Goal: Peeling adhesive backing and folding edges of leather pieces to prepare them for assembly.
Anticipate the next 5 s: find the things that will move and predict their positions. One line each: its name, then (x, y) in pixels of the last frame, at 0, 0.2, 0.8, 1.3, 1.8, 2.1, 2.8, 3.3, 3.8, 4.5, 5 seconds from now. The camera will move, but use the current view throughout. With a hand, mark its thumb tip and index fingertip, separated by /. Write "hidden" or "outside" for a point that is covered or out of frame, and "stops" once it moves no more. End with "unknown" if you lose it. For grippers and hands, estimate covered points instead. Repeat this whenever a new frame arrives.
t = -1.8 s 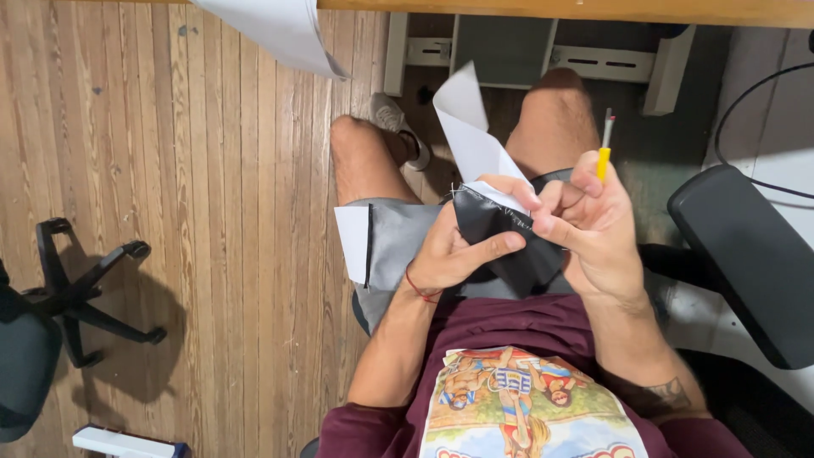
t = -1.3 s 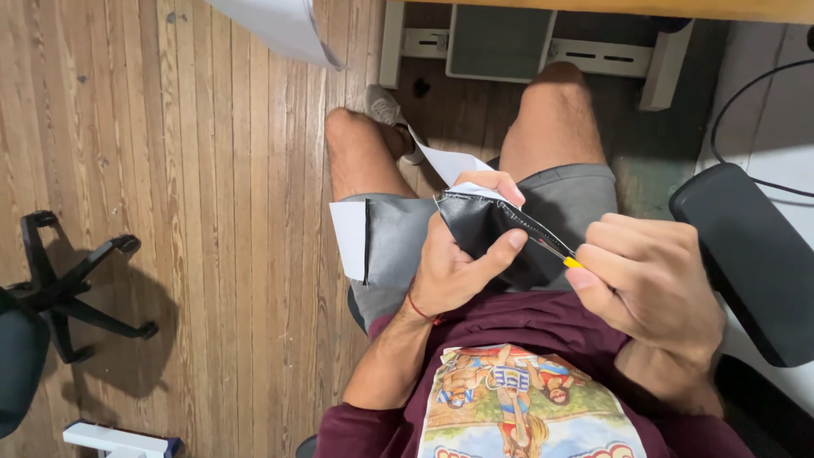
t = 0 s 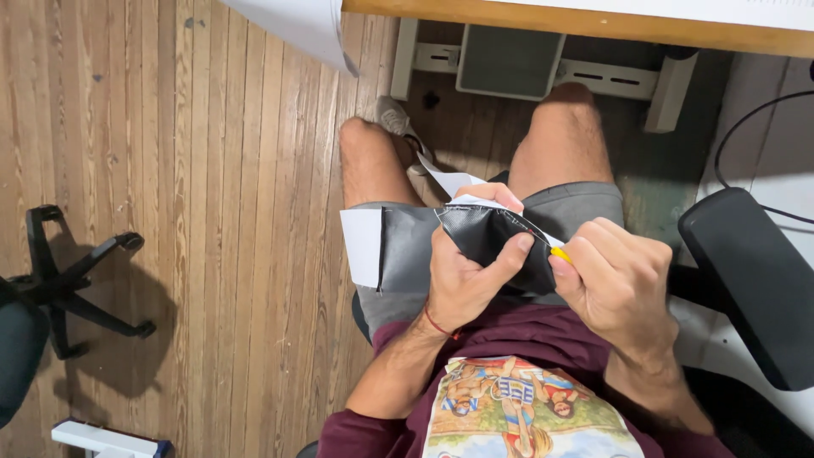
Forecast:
black leather strip with white ends: (478, 233) (479, 234) (502, 241) (503, 227) (560, 257) (624, 330) (594, 307) (590, 266) (572, 221) stops
yellow seam ripper: (557, 252) (555, 251) (666, 238) (710, 202) (801, 168) (655, 201) (596, 195) (587, 132) (573, 294) (588, 313) (584, 312)
left hand: (523, 234)/(514, 213) (531, 239)/(520, 215) (551, 248)/(539, 211) (533, 228)/(512, 180) (491, 316)/(494, 238) (613, 350)/(631, 203) (555, 255)/(541, 259) (528, 264)/(514, 253) (530, 259)/(516, 260) (521, 251)/(485, 258) (522, 253)/(482, 261)
right hand: (557, 256)/(591, 281) (552, 257)/(586, 277) (566, 237)/(642, 254) (619, 227)/(668, 220) (636, 183)/(726, 184) (580, 294)/(655, 224) (556, 277)/(601, 221) (544, 246)/(608, 165) (580, 293)/(605, 312) (587, 316)/(609, 317) (584, 314)/(605, 319)

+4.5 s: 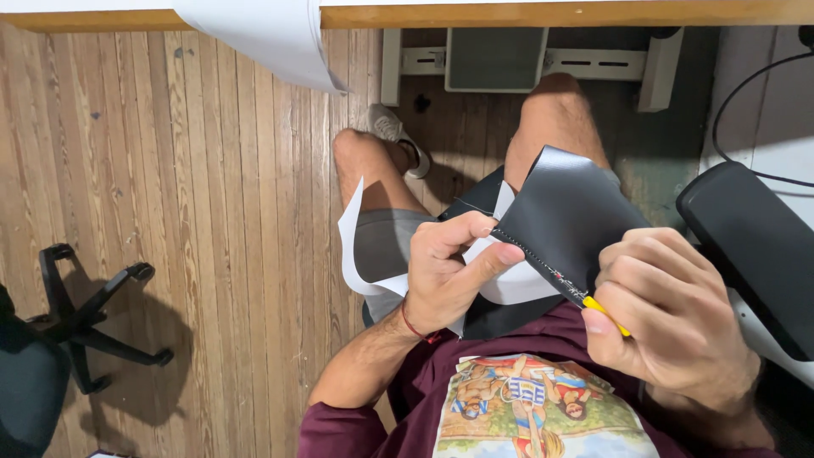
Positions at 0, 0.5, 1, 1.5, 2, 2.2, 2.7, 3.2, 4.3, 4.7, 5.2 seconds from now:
black leather strip with white ends: (563, 214) (563, 216) (565, 218) (557, 214) (551, 215) (555, 214) (560, 217) (595, 274) (571, 281) (565, 278) (551, 221)
yellow seam ripper: (591, 304) (587, 303) (584, 304) (576, 293) (577, 290) (578, 289) (573, 283) (668, 236) (624, 156) (677, 143) (641, 172)
left hand: (519, 248)/(484, 258) (520, 250)/(481, 262) (524, 254)/(483, 263) (523, 258)/(493, 271) (542, 276)/(522, 277) (548, 281)/(524, 272) (552, 287)/(533, 271) (567, 295)/(558, 274) (519, 253)/(515, 250) (490, 297)/(484, 256) (337, 223)/(346, 252)
right hand: (591, 308)/(613, 307) (587, 306)/(610, 308) (585, 308)/(611, 310) (576, 300)/(607, 304) (578, 298)/(605, 303) (578, 298)/(611, 306) (577, 289)/(608, 304) (638, 262)/(650, 264) (557, 212)/(614, 191) (619, 283)/(661, 188) (584, 209)/(641, 157)

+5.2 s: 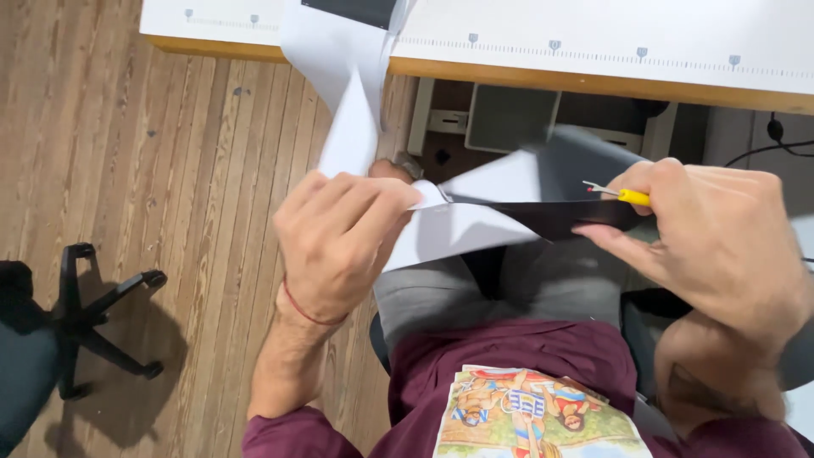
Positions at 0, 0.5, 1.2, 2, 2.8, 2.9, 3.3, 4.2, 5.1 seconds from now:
black leather strip with white ends: (560, 214) (570, 180) (637, 121) (648, 152) (544, 204) (539, 197) (543, 168) (538, 127) (543, 117)
yellow seam ripper: (630, 196) (697, 123) (799, 14) (782, 72) (659, 210) (636, 235) hidden hidden (736, 70)
left hand: (411, 180)/(409, 209) (382, 327)/(360, 238) (541, 221)/(528, 206) (520, 231)/(525, 203) (508, 240)/(493, 229) (512, 237)/(502, 232) (511, 224)/(509, 227) (491, 148)/(478, 144) (497, 138)/(478, 134)
right hand: (585, 224)/(630, 184) (672, 171)/(709, 195) (758, 30)/(770, 60) outside/(780, 110) (621, 235)/(648, 222) (539, 246)/(555, 214) (520, 215)/(525, 209) outside (671, 76)/(675, 74)

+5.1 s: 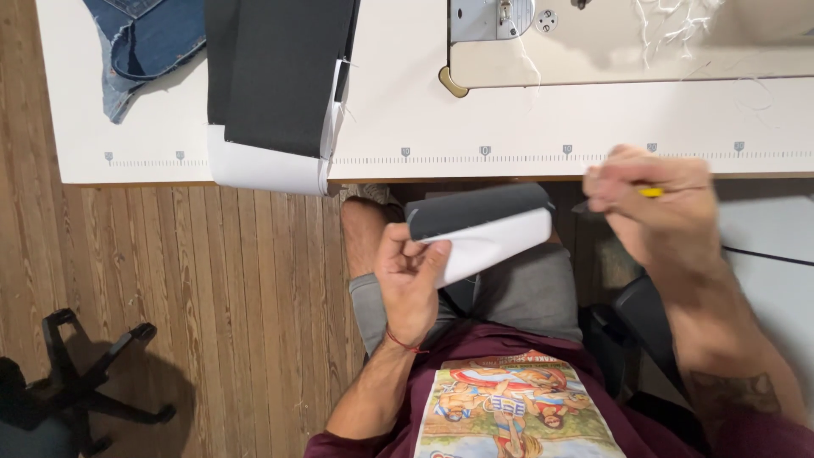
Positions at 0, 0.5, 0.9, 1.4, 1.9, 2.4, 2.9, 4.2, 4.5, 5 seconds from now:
black leather strip with white ends: (483, 219) (498, 239) (507, 225) (478, 238) (491, 240) (505, 231) (528, 241) (520, 244) (530, 238) (502, 243)
yellow seam ripper: (649, 192) (691, 165) (728, 141) hidden hidden hidden hidden hidden hidden hidden
left hand: (444, 246)/(425, 240) (458, 257)/(445, 253) (465, 260)/(457, 244) (499, 277)/(496, 262) (499, 275)/(481, 278) (504, 273)/(492, 259) (493, 266)/(479, 251) (492, 264)/(483, 240) (484, 261)/(468, 237) (457, 270)/(444, 243)
right hand: (593, 190)/(596, 189) (738, 17)/(724, 34) (626, 140)/(652, 135) (499, 273)/(486, 266) (502, 272)/(496, 255) (504, 261)/(497, 252) (648, 155)/(637, 165) (558, 234)/(558, 234) (628, 170)/(618, 190) (668, 97)/(631, 132)

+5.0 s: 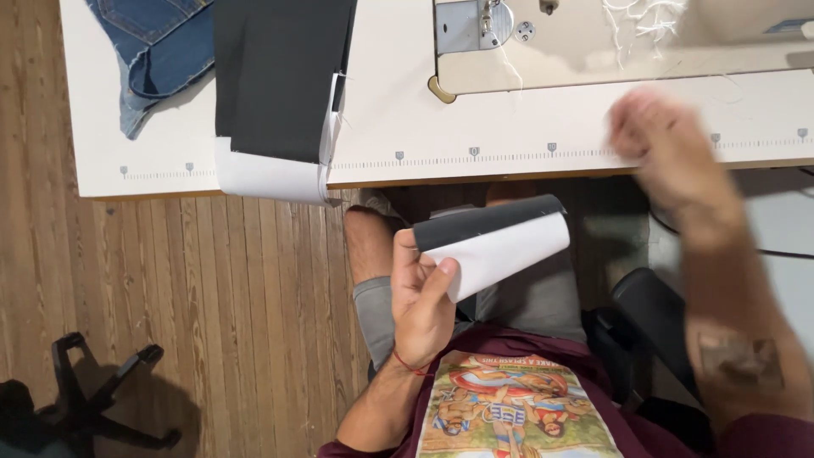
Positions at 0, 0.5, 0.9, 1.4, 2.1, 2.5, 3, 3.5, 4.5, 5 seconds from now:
black leather strip with white ends: (490, 235) (490, 271) (469, 284) (470, 277) (474, 243) (483, 245) (492, 241) (500, 252) (497, 267) (494, 271)
yellow seam ripper: hidden hidden hidden hidden hidden (575, 271) hidden hidden hidden (635, 257)
left hand: (447, 263)/(435, 238) (448, 357)/(430, 351) (361, 435)/(412, 338) (458, 279)/(460, 265) (497, 276)/(467, 290) (502, 277)/(478, 286) (490, 274)/(473, 281) (481, 272)/(480, 246) (476, 294)/(479, 269) (478, 299)/(475, 263)
right hand: (640, 97)/(609, 131) (542, 193)/(500, 201) (503, 270)/(509, 230) (484, 316)/(490, 294) (477, 275)/(476, 269) (505, 263)/(514, 260) (500, 256)/(499, 247) (560, 242)/(574, 237) (563, 253)/(582, 245) (568, 250)/(575, 254)

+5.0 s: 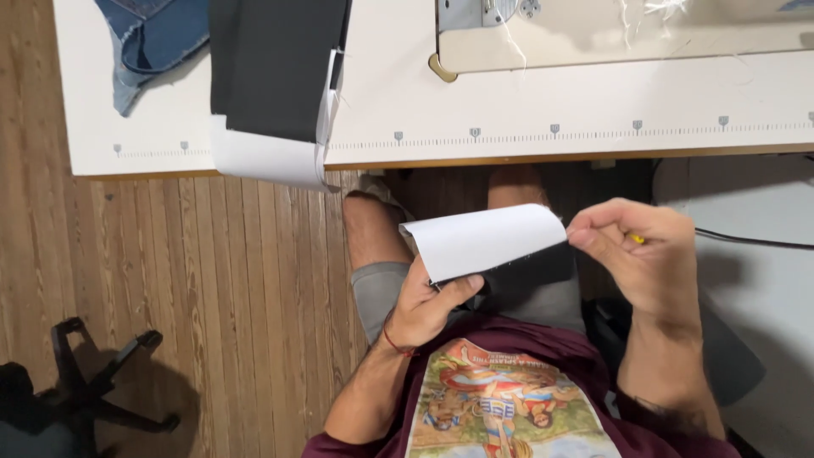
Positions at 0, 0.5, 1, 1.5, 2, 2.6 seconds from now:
black leather strip with white ends: (493, 252) (492, 241) (499, 200) (495, 209) (480, 240) (508, 10)
left hand: (476, 280)/(474, 244) (466, 261)/(467, 228) (469, 228)/(457, 249) (467, 245)/(449, 271) (464, 281)/(462, 238) (441, 249)/(429, 227)
right hand: (569, 230)/(576, 235) outside (733, 47)/(718, 52) (520, 220)/(518, 232) (609, 228)/(561, 249) (681, 104)/(682, 83)

